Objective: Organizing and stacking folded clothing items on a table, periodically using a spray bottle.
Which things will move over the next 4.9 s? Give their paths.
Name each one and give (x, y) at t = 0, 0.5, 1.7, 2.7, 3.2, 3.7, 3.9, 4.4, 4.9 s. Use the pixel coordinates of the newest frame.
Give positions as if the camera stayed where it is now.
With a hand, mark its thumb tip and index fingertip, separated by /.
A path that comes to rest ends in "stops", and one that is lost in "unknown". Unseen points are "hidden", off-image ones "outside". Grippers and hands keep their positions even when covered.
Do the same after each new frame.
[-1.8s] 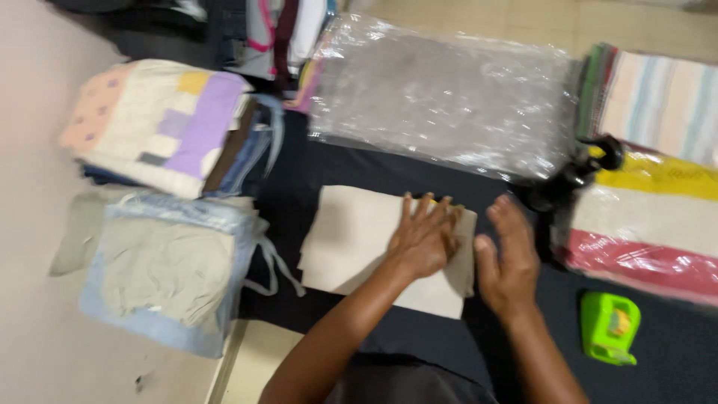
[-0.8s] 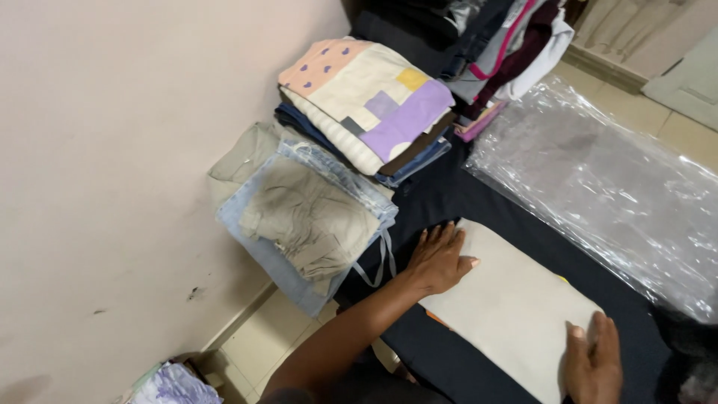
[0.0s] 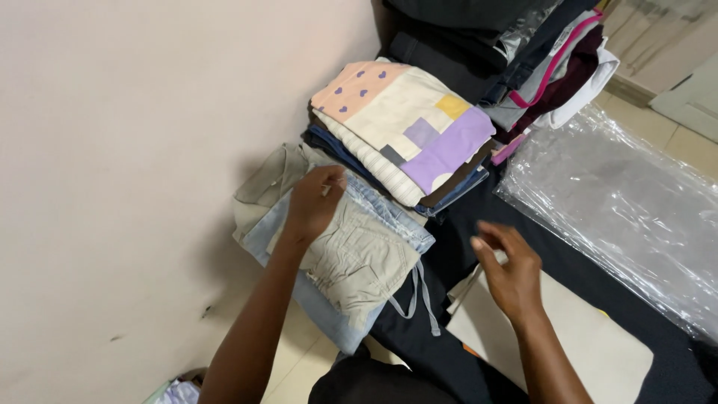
folded peach, cream and purple garment with hearts: (402, 123) (402, 121) (422, 137) (536, 353) (535, 355) (523, 348) (525, 350) (542, 359) (535, 361)
left hand: (343, 182)/(341, 172) (399, 185)/(408, 182) (392, 148)/(428, 150) (475, 257)/(497, 274) (483, 272)/(479, 239) (487, 246)/(481, 245) (483, 247)/(478, 245) (442, 329)/(427, 274) (417, 334)/(424, 277)
right hand: (476, 241)/(481, 225) (445, 184)/(441, 170) (469, 167)/(503, 120) outside/(637, 376) outside/(638, 389) (639, 361)/(652, 353) (645, 372)/(661, 365) outside outside

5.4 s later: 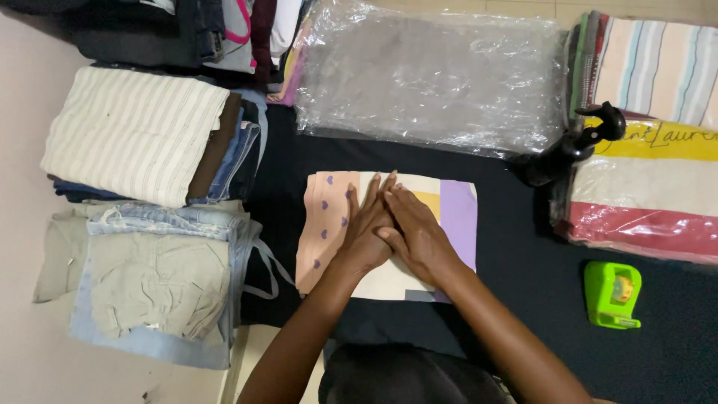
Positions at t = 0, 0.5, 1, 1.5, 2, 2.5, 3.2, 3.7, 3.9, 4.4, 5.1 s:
black spray bottle: (567, 151) (567, 151) (567, 151) (567, 151) (567, 151) (567, 151) (567, 151) (567, 151) (567, 151) (525, 169) (426, 230)
left hand: (404, 226)/(402, 184) (386, 215)/(366, 184) (327, 183)/(327, 179) (323, 176)/(316, 182) (415, 227)/(405, 192) (364, 212)/(347, 183) (399, 229)/(382, 195) (396, 229)/(373, 196) (393, 228)/(368, 195) (361, 211)/(337, 186) (328, 199)/(317, 183)
right hand: (381, 231)/(389, 192) (439, 213)/(451, 187) (458, 187)/(458, 186) (460, 182)/(469, 191) (394, 244)/(406, 200) (436, 256)/(460, 219) (407, 214)/(423, 179) (533, 175)/(565, 168) (577, 146)/(654, 118) (513, 131)/(516, 123) (371, 207)/(375, 196)

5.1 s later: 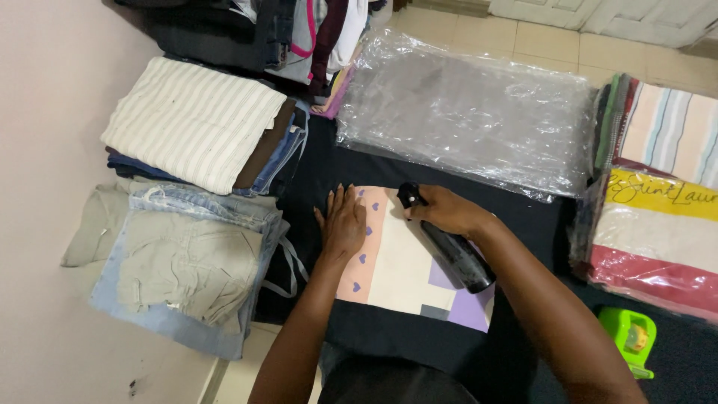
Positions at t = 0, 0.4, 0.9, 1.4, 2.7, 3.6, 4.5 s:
black spray bottle: (451, 246) (511, 274) (526, 337) (508, 368) (467, 369) (495, 384) (492, 390)
left hand: (360, 203)/(349, 187) (359, 201)/(347, 187) (347, 220)/(336, 201) (323, 267)/(318, 245) (353, 269)/(349, 251) (495, 228)/(490, 201) (512, 217)/(506, 211)
right hand: (405, 215)/(408, 206) (475, 235)/(469, 231) (495, 296)/(486, 283) (474, 327)/(473, 306) (440, 342)/(432, 306) (486, 350)/(479, 321) (492, 348)/(481, 312)

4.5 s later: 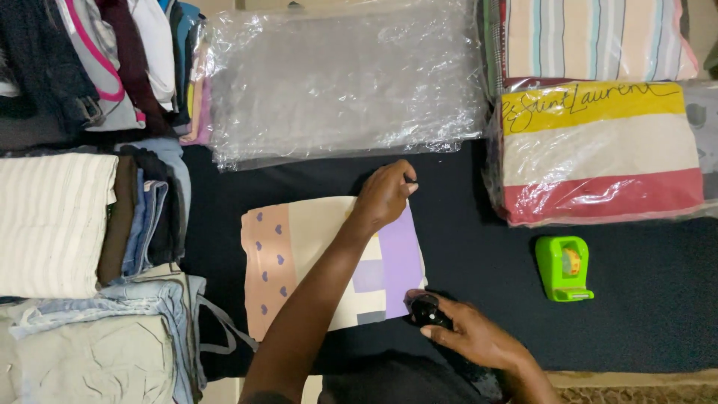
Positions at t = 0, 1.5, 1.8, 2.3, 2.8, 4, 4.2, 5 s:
folded cream pinstriped garment: (39, 224) (39, 224) (39, 224) (39, 224) (39, 224) (21, 227) (50, 222) (230, 264)
black spray bottle: (458, 348) (501, 161) stops
left hand: (416, 184)/(409, 180) outside/(404, 399) (369, 308)/(369, 277) (314, 269)/(287, 237) (101, 300)/(83, 262) (61, 288)/(39, 268) (79, 306)/(50, 297) (134, 252)/(174, 220)
right hand: (425, 330)/(411, 294) (466, 198)/(524, 177) (369, 260)/(370, 219) (376, 246)/(389, 214) (313, 236)/(314, 209) (53, 217)/(59, 240) (58, 208)/(61, 216) (275, 273)/(285, 233)

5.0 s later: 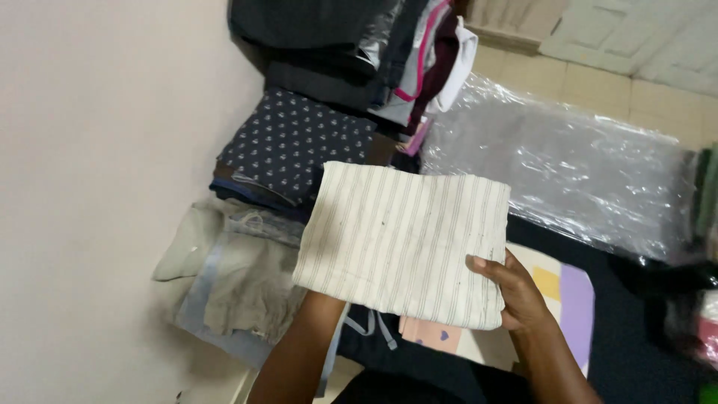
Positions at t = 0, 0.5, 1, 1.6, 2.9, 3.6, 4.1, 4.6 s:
folded cream pinstriped garment: (406, 242) (497, 314) (501, 311) (501, 312) (503, 315) stops
left hand: (349, 196)/(381, 188) (418, 237)/(456, 243) (445, 279)/(444, 268) (427, 321)/(417, 284) (445, 247)/(434, 221) (538, 297)/(534, 262) (502, 278)/(488, 246) (430, 293)/(412, 263)
right hand: (467, 265)/(463, 240) (559, 350)/(554, 325) (569, 344)/(563, 317) (570, 384)/(605, 338) (588, 275)/(594, 263) (518, 307)/(539, 267) (561, 306)/(577, 281) (559, 312)/(586, 282)

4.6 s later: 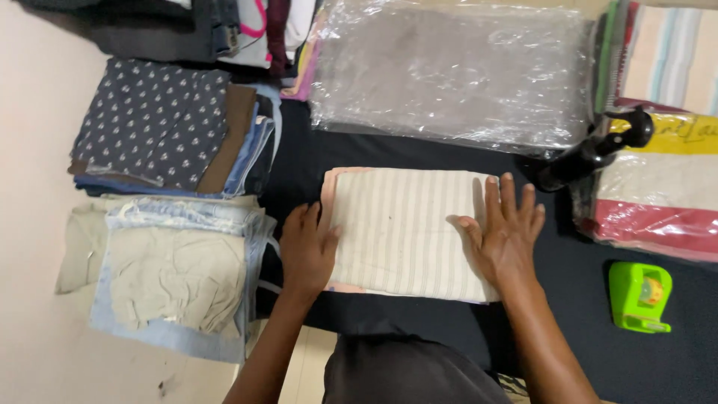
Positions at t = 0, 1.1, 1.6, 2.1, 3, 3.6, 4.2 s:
black spray bottle: (589, 155) (589, 155) (589, 155) (589, 155) (589, 155) (586, 160) (493, 187)
left hand: (337, 230)/(315, 205) (341, 241)/(333, 215) (380, 211)/(388, 185) (377, 216)/(375, 186) (425, 210)/(410, 178) (424, 213)/(397, 178) (409, 222)/(352, 195)
right hand: (455, 218)/(486, 181) (373, 273)/(380, 223) (376, 275)/(380, 229) (406, 279)/(426, 232) (449, 209)/(474, 177) (592, 141)/(638, 117) (441, 192)/(440, 164)

